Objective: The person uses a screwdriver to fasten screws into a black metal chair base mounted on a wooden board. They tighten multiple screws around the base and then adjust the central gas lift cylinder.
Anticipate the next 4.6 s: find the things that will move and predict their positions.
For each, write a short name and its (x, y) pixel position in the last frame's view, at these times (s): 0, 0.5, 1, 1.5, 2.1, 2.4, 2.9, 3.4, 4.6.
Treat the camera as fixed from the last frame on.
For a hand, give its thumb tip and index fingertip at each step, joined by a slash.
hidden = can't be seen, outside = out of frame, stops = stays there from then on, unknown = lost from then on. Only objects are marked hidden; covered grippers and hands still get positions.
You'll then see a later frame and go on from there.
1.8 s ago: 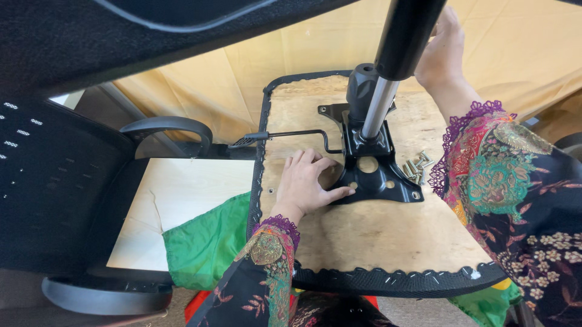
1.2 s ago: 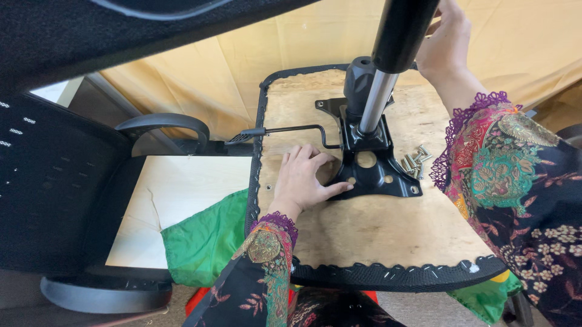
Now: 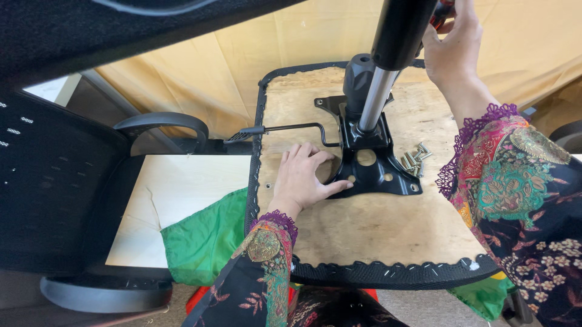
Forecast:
right hand: (425, 24)/(435, 7) (427, 27)/(439, 1) (411, 36)/(417, 9) (408, 36)/(413, 11) (405, 21)/(417, 3) (416, 18)/outside (410, 25)/outside (414, 23)/outside (417, 24)/(429, 10)

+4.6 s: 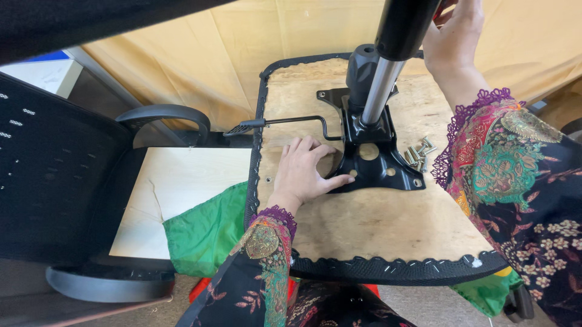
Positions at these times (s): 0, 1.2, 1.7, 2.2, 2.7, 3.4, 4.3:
red and black screwdriver: (435, 18) hidden hidden hidden (428, 16) (424, 15) (429, 8)
left hand: (351, 181)/(332, 154) (381, 133)/(357, 99) stops
right hand: (426, 13)/outside (409, 12)/(415, 10) (405, 15)/(407, 21) (416, 7)/outside (410, 4)/outside outside outside

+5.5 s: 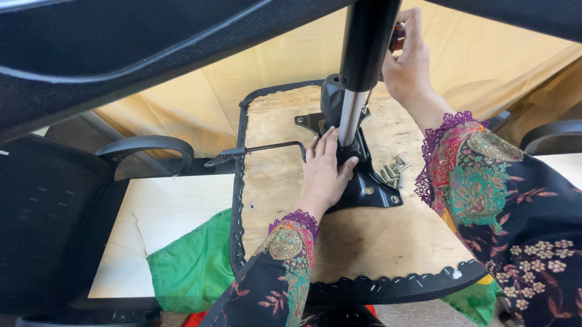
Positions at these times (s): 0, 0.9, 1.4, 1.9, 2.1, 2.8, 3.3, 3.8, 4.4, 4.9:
right hand: (377, 41)/(393, 26) (376, 43)/(393, 29) (377, 42)/(391, 27) (378, 40)/(390, 27) (379, 35)/(391, 27) (382, 40)/(397, 21) (378, 45)/(392, 10) (366, 44)/(373, 33) (392, 30)/(398, 19) (389, 38)/(402, 20)

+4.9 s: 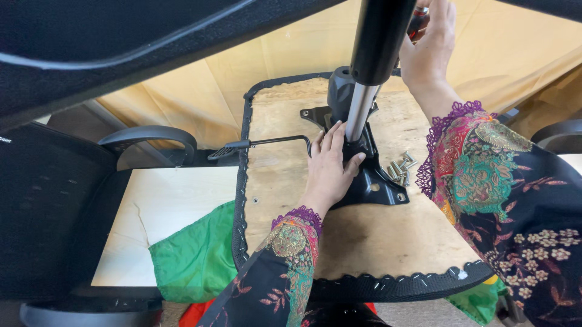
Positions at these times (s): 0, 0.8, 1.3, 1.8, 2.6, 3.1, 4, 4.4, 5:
red and black screwdriver: (408, 36) (403, 54) (404, 43) (404, 37) (402, 42) (402, 40) (401, 41) (401, 42) (397, 55)
right hand: (401, 26)/(416, 7) (408, 35)/(430, 10) (394, 33)/(408, 18) (388, 27)/(408, 16) (390, 26)/(407, 16) (394, 23)/(411, 11) (393, 27)/(409, 15) (398, 28)/(409, 18) (400, 30)/(413, 12)

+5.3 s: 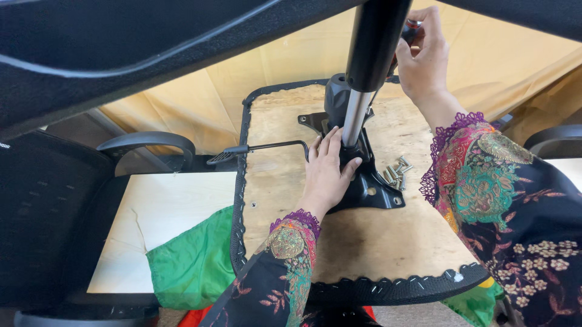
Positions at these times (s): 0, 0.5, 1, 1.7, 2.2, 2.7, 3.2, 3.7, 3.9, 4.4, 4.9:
red and black screwdriver: (395, 62) (398, 50) (400, 46) (399, 47) (402, 34) (395, 53) (394, 55) (394, 53) (393, 56) (395, 52) (393, 57)
right hand: (399, 39)/(409, 26) (392, 39)/(402, 31) (390, 40)/(406, 21) (394, 37)/(401, 19) (397, 26)/(399, 18) (397, 28)/(405, 23) (391, 25)/(401, 23) (393, 27)/(394, 24) (391, 26)/(400, 21) (396, 26)/(400, 21) (394, 29)/(406, 24)

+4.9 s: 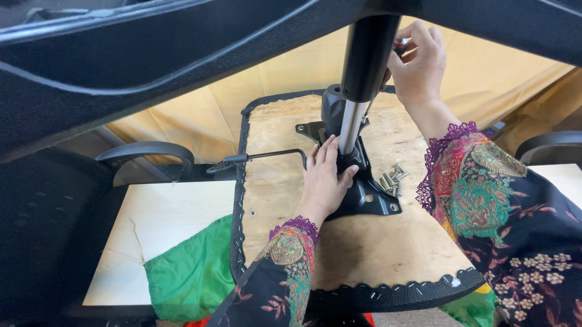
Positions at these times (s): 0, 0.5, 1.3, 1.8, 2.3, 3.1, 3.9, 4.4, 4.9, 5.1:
right hand: (387, 48)/(397, 44) (387, 48)/(391, 42) (392, 47)/(396, 40) (384, 56)/(389, 48) (392, 59)/(402, 46) (380, 57)/(393, 49) (397, 48)/(402, 37) (381, 51)/(396, 47) (375, 53)/(383, 37) (379, 50)/(391, 45)

